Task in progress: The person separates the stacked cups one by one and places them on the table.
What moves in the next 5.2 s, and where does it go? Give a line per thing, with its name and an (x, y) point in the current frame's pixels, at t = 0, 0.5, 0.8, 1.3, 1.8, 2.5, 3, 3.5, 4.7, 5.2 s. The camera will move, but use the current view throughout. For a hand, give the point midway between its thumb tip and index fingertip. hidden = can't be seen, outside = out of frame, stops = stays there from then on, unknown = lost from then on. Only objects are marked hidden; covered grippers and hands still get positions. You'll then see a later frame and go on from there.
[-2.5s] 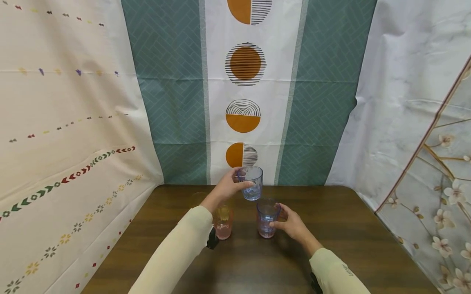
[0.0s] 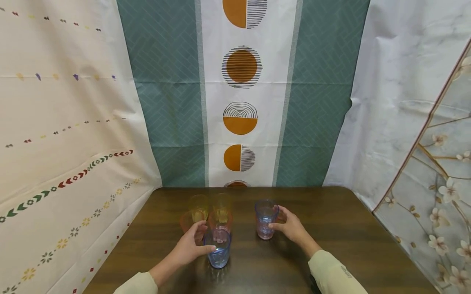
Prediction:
blue translucent cup: (266, 217) (266, 217) (266, 217) (266, 217) (267, 217) (267, 216) (264, 204) (252, 189) (199, 204) (186, 227)
left hand: (208, 234) (235, 200) (257, 192) (261, 195) (261, 206) (262, 211) (260, 196) (247, 180) (194, 196) (180, 220)

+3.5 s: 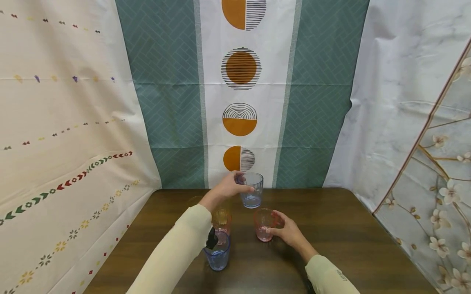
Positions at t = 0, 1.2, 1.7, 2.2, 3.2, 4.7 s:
blue translucent cup: (251, 190) (198, 206) (185, 229) (185, 248) (186, 253) (186, 252)
pink translucent cup: (265, 225) (265, 226) (264, 226) (265, 226) (264, 226) (251, 226)
left hand: (247, 181) (193, 198) (179, 222) (180, 242) (180, 248) (179, 250)
right hand: (268, 221) (268, 222) (268, 222) (268, 222) (266, 222) (253, 223)

